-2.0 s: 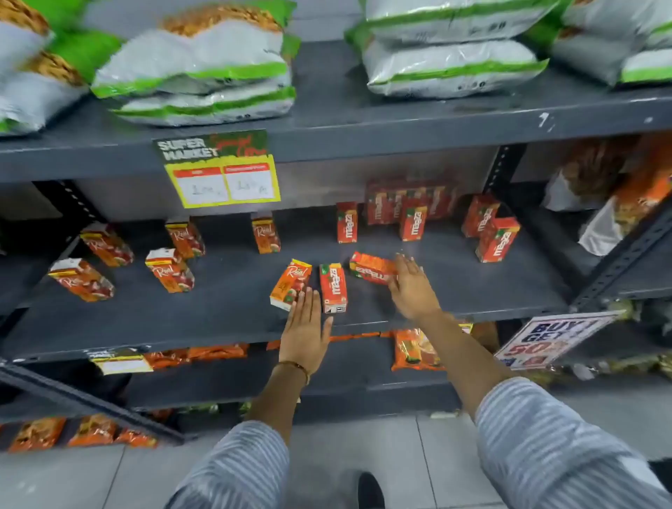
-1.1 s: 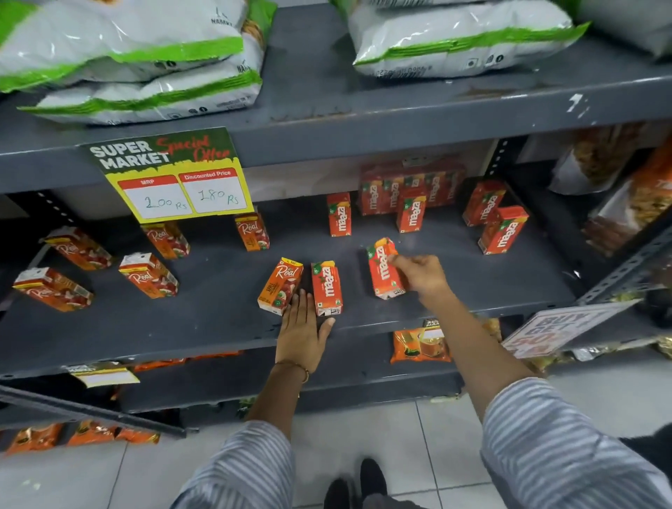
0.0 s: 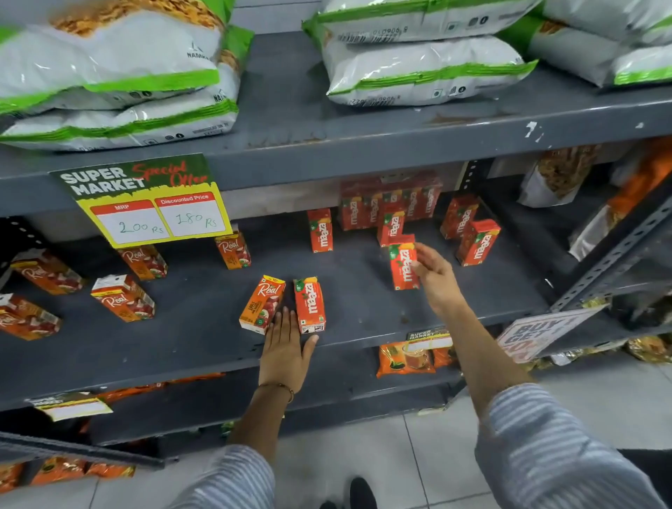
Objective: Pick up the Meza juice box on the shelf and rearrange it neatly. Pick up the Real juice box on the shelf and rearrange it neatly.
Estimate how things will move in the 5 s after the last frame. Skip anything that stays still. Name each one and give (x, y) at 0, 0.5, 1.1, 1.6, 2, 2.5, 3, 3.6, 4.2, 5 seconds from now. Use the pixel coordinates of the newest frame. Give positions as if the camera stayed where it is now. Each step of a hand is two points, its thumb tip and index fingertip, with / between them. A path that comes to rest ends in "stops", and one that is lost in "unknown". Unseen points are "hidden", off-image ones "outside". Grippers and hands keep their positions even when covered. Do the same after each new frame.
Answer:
red Maaza juice box: (309, 304) (309, 304) (308, 297) (310, 308) (302, 299) (288, 284) (338, 271) stops
orange Real juice box: (262, 303) (262, 303) (262, 303) (262, 303) (262, 303) (262, 303) (262, 303) (262, 303) (268, 296) (182, 298)
left hand: (314, 335)/(288, 308) (316, 332)/(289, 307) (297, 351)/(284, 317) (288, 353)/(280, 319) (288, 354)/(279, 320) (289, 353)/(281, 320) (286, 351)/(279, 319) (281, 361)/(273, 330) (180, 345)/(167, 316) (181, 346)/(172, 318)
right hand: (412, 265)/(412, 249) (414, 269)/(423, 253) (292, 312)/(316, 313) (319, 306)/(323, 311) (309, 307)/(303, 300) (289, 299)/(287, 278) (341, 288)/(345, 274) (350, 293)/(356, 286) (236, 297)/(266, 305) (170, 313)/(169, 295)

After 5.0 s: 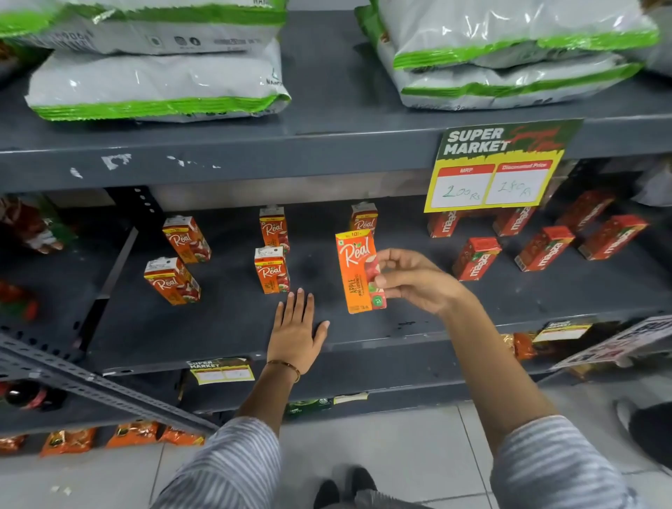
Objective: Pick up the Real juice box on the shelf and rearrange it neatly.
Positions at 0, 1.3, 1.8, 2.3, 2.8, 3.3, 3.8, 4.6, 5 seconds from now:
orange Real juice box: (360, 272) (375, 263) (371, 261) stops
left hand: (324, 320)/(308, 293) (310, 307)/(276, 289) (295, 288)/(256, 283) (289, 285)/(262, 285) (289, 285)/(261, 286) (284, 295)/(252, 286) (205, 294)/(158, 302) (201, 292)/(172, 301) (253, 319)/(209, 319)
right hand: (372, 285)/(366, 268) (362, 287)/(378, 273) (350, 278)/(373, 272) (351, 275)/(374, 271) (352, 276)/(375, 271) (350, 278)/(376, 271) (350, 278)/(375, 271) (352, 282)/(375, 270) (388, 291)/(407, 279)

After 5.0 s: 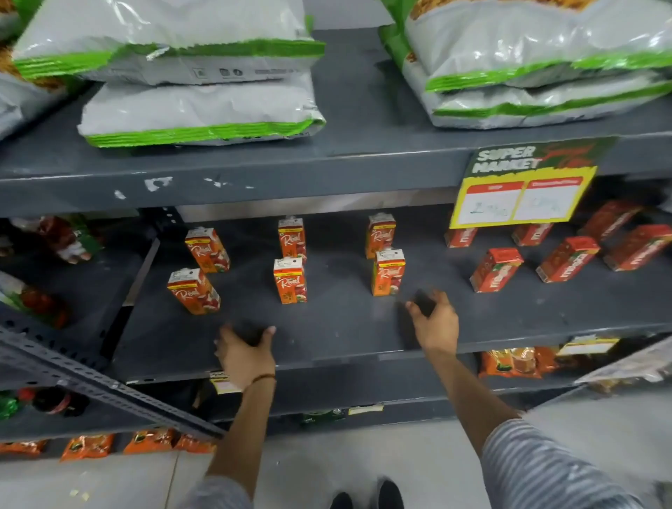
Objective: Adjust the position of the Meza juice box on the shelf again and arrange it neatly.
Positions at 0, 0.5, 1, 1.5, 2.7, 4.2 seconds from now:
red Maaza juice box: (567, 259) (567, 259) (571, 261) (562, 257) (556, 257) (549, 258)
red Maaza juice box: (496, 270) (496, 270) (496, 271) (486, 264) (482, 263) (479, 263)
left hand: (273, 329)/(230, 328) (474, 311)/(431, 293) (518, 292)/(479, 287) (504, 280)/(473, 279) (501, 277)/(470, 279) (496, 294)/(453, 277)
right hand: (409, 303)/(427, 291) (553, 303)/(577, 296) (553, 282)/(568, 273) (545, 269)/(558, 266) (543, 272)/(557, 266) (629, 279)/(649, 275)

